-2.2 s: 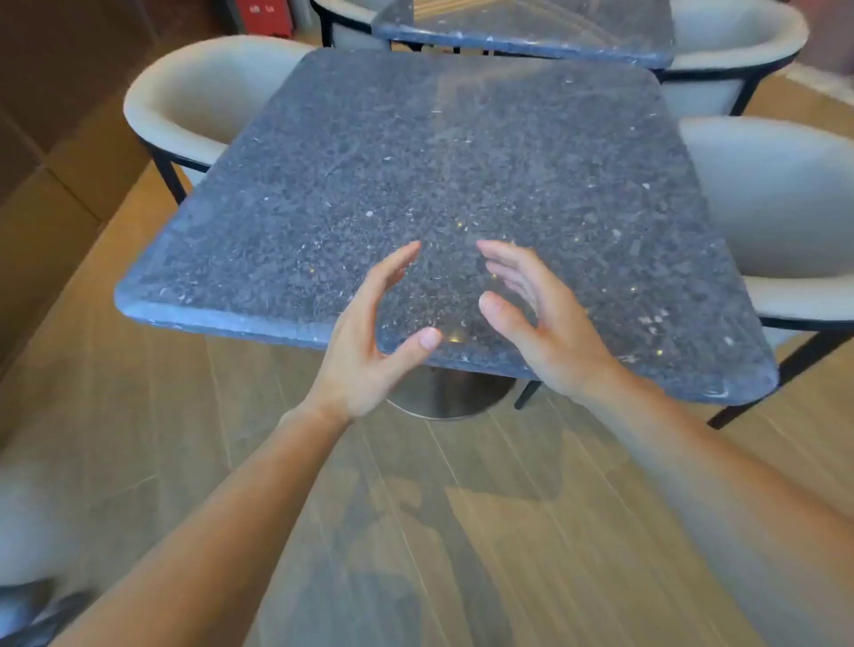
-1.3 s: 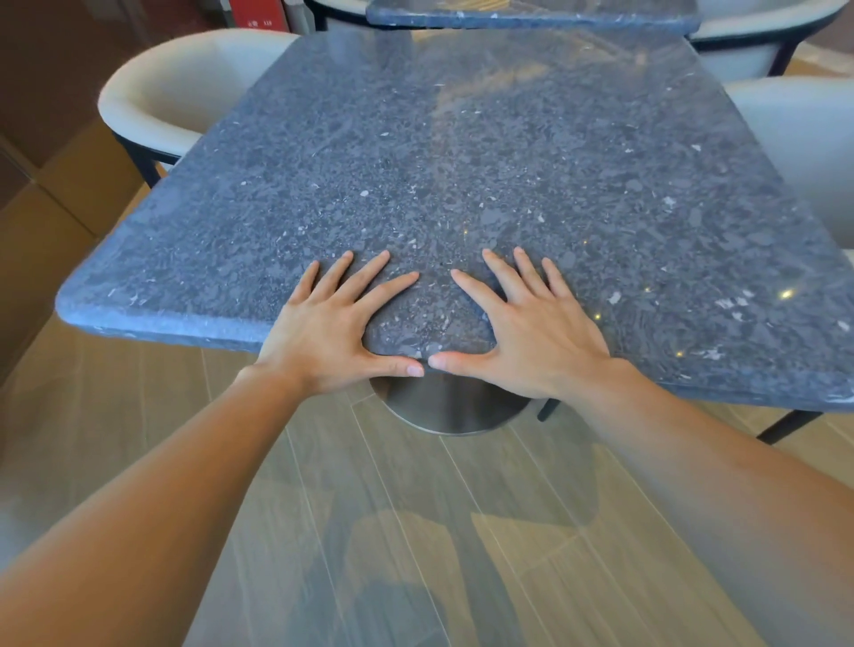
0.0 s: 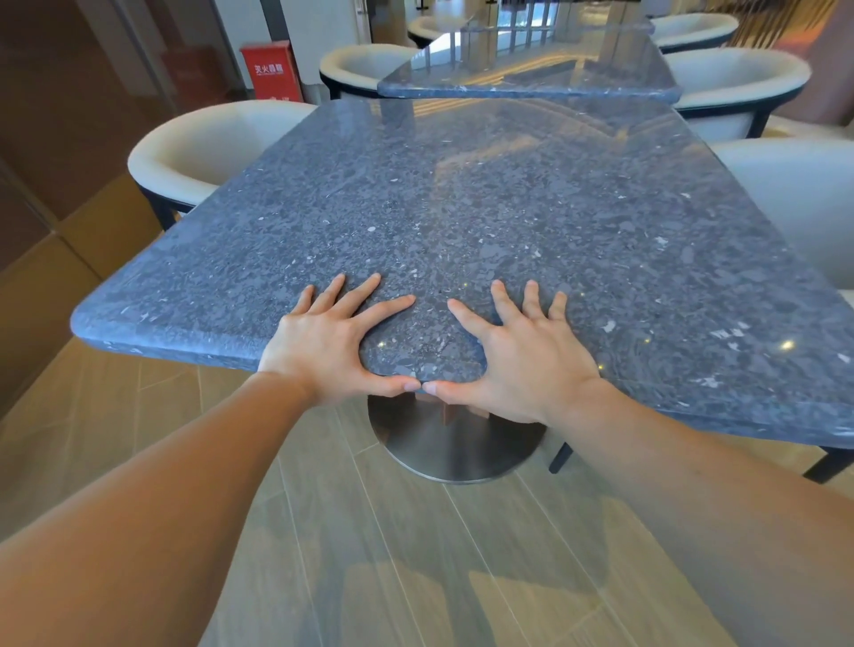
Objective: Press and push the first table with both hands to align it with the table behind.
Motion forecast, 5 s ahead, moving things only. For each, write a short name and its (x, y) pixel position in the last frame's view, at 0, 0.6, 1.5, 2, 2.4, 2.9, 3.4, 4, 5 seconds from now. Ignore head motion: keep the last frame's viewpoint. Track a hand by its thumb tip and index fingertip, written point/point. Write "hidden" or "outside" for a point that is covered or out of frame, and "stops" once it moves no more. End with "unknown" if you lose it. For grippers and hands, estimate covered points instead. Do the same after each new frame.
gray stone-top square pedestal table: (480, 220) (461, 209) (438, 199) (418, 202) (411, 200) (403, 201) (394, 204) (397, 191) (487, 189)
left hand: (418, 383)/(413, 285) (375, 350)/(385, 266) (339, 324)/(357, 248) (330, 314)/(348, 241) (327, 314)/(348, 241) (318, 301)/(341, 234) (312, 296)/(335, 233) (431, 340)/(450, 261) (524, 351)/(547, 267)
right hand: (426, 388)/(450, 295) (377, 351)/(416, 273) (339, 326)/(389, 257) (323, 315)/(381, 252) (325, 316)/(380, 251) (319, 307)/(373, 244) (311, 301)/(368, 241) (456, 331)/(510, 272) (515, 334)/(546, 277)

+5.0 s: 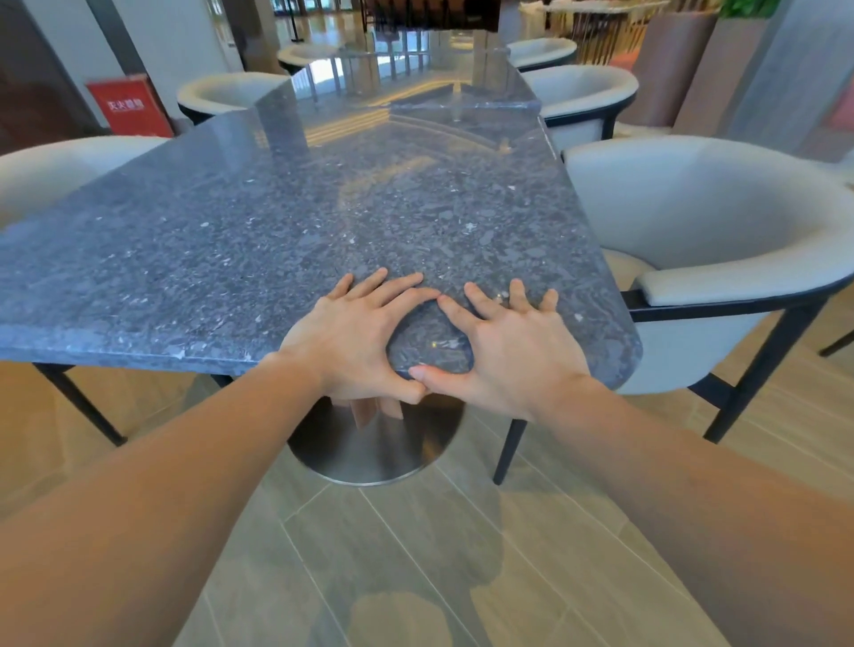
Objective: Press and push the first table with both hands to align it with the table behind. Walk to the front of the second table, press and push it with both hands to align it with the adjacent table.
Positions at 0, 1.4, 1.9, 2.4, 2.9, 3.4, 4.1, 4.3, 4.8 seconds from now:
gray stone-top square pedestal table: (354, 213) (342, 200) (356, 216) (352, 218) (339, 216) (370, 224) stops
left hand: (426, 388)/(439, 288) (452, 358)/(448, 268) (209, 342)/(215, 264) (219, 339)/(209, 258) (174, 308)/(200, 255) unknown
right hand: (412, 372)/(440, 298) (444, 336)/(471, 272) (161, 346)/(220, 268) (156, 343)/(217, 273) (154, 316)/(209, 267) outside outside outside outside

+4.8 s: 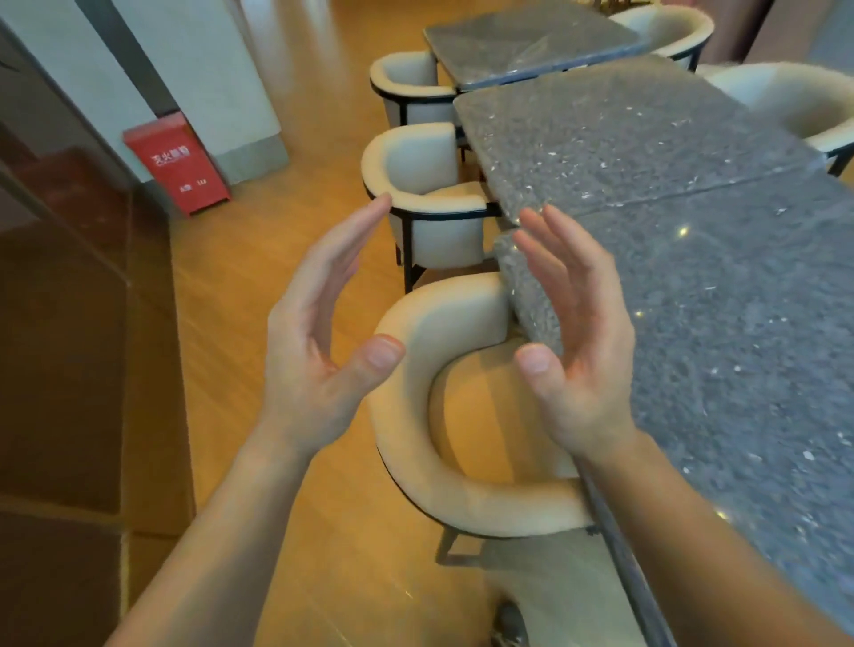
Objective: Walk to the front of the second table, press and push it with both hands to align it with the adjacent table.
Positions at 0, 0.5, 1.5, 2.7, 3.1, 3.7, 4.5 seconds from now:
gray stone-top square pedestal table: (734, 347) (734, 347) (734, 347) (697, 337) (690, 334) (680, 318) (675, 317)
left hand: (390, 317)/(392, 202) (206, 188)/(283, 122) (501, 241)/(534, 222) (508, 304)/(560, 282) (513, 303)/(563, 281) (524, 297)/(572, 275) (536, 303)/(576, 290)
right hand: (523, 317)/(540, 221) (281, 230)/(387, 177) (494, 221)/(547, 229) (512, 293)/(568, 292) (513, 290)/(571, 293) (523, 286)/(579, 288) (550, 313)/(594, 313)

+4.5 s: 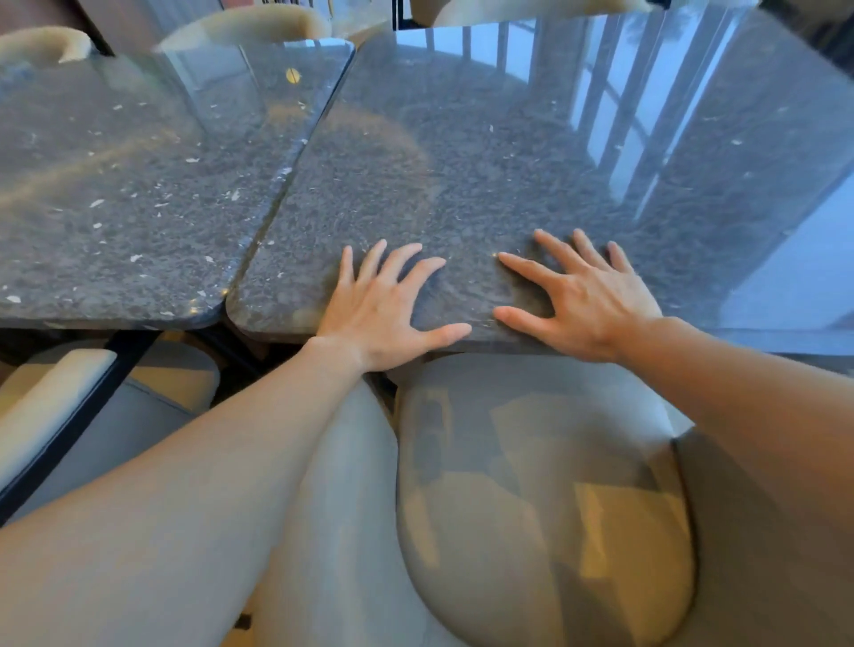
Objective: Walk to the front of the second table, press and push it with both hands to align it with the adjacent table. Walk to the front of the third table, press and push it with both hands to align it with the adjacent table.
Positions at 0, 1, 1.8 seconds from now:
gray stone-top square pedestal table: (560, 160) (709, 69) (709, 69)
left hand: (466, 321)/(444, 258) (516, 170)/(471, 148) unknown
right hand: (500, 306)/(507, 249) (614, 250)/(569, 216) unknown

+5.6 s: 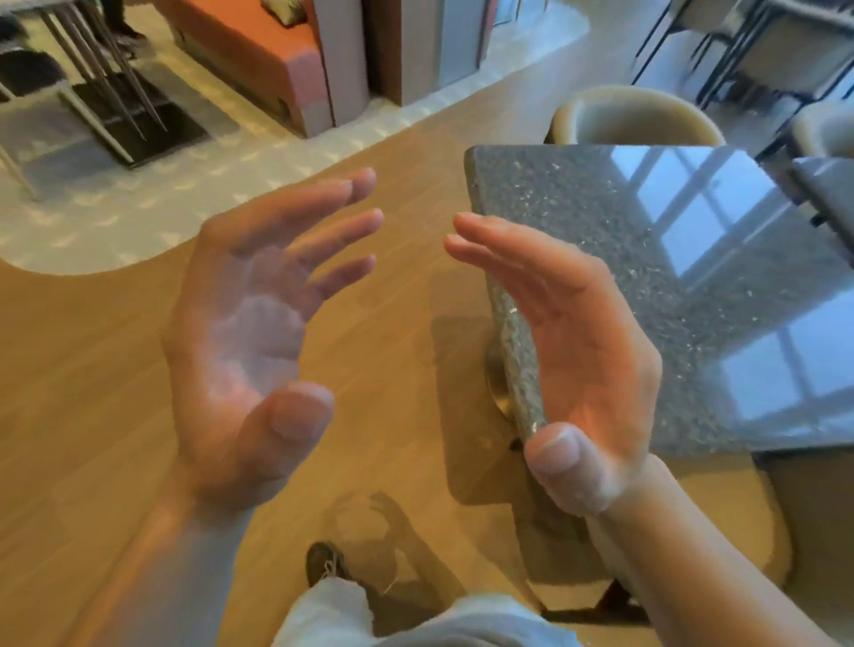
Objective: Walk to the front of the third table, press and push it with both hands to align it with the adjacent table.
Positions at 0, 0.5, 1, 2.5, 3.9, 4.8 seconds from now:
gray stone-top square pedestal table: (674, 280) (674, 280) (674, 280) (648, 289) (666, 281) (676, 278)
left hand: (316, 343)/(339, 170) outside outside (478, 238)/(528, 227) (491, 241)/(542, 231) (502, 239)/(555, 231)
right hand: (527, 350)/(485, 226) (389, 45)/(442, 40) outside (486, 250)/(539, 262) (496, 250)/(552, 265) (509, 249)/(564, 265)

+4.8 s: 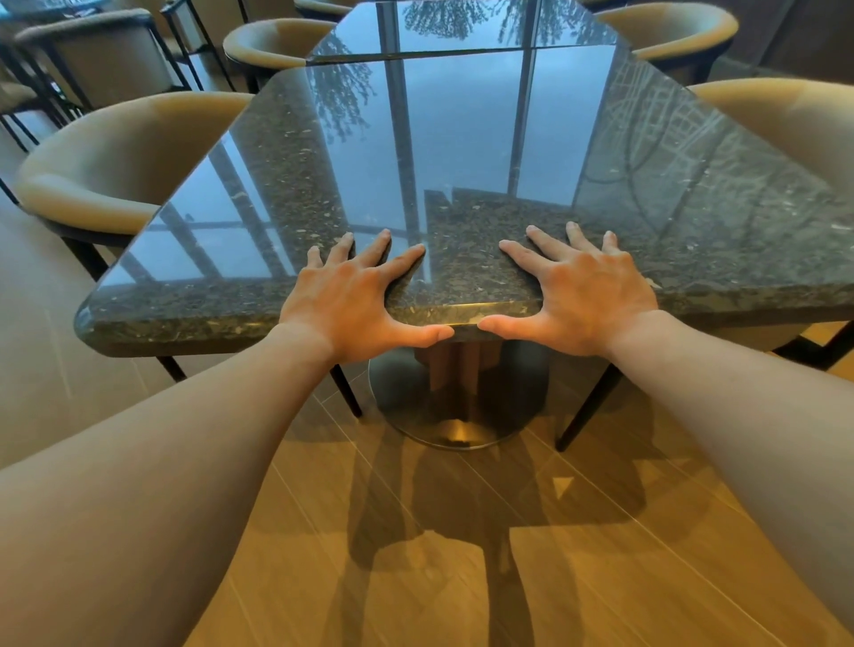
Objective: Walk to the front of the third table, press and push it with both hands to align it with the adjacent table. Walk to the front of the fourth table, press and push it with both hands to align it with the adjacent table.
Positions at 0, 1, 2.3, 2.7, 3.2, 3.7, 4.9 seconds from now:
gray stone-top square pedestal table: (460, 171) (430, 162) (482, 151) (457, 149) (423, 158) (415, 158) hidden
left hand: (451, 328)/(423, 236) (401, 306)/(389, 223) (573, 311)/(545, 230) (562, 309)/(542, 231) (341, 265)/(336, 222) (327, 265)/(333, 221) unknown
right hand: (479, 319)/(501, 242) (428, 300)/(469, 231) (604, 260)/(600, 222) (600, 258)/(602, 226) (362, 277)/(372, 230) (352, 272)/(367, 230) unknown

